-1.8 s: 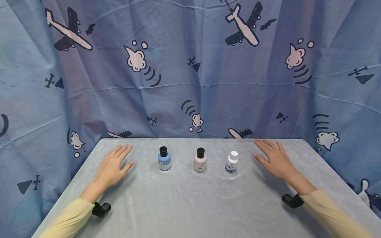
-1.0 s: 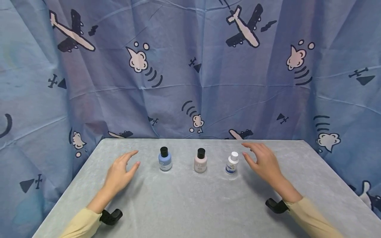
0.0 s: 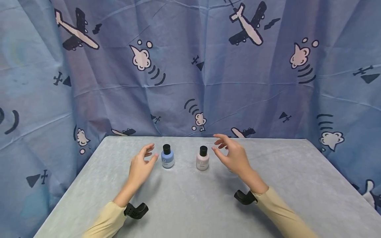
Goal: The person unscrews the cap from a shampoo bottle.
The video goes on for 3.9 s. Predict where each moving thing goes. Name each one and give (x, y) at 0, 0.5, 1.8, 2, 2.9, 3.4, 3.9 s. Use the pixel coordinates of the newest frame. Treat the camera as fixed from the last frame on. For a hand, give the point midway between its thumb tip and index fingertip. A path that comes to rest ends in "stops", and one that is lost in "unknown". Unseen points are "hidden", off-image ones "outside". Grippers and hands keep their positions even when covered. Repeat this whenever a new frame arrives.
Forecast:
left hand: (162, 148) (167, 146) (173, 152) (174, 152) (175, 154) stops
right hand: (220, 141) (205, 138) (180, 141) (179, 143) (175, 145) stops

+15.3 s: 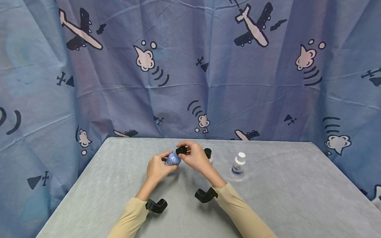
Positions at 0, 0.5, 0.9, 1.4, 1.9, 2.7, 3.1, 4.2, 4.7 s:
black bottle cap: (182, 151) (182, 150) (183, 151) (181, 154) (182, 159) (182, 165) stops
left hand: (182, 158) (181, 157) (180, 157) (177, 157) (177, 158) (175, 158) (174, 157) (187, 156) (200, 159)
right hand: (185, 150) (185, 149) (187, 150) (186, 153) (186, 160) (187, 164) (187, 164) (198, 157) (211, 154)

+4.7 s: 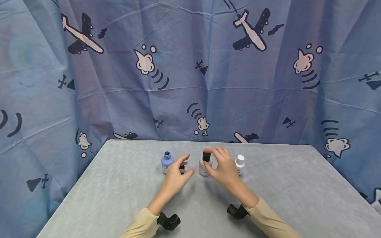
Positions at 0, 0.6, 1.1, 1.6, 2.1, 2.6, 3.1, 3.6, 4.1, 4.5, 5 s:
left hand: (199, 161) (210, 159) (212, 161) stops

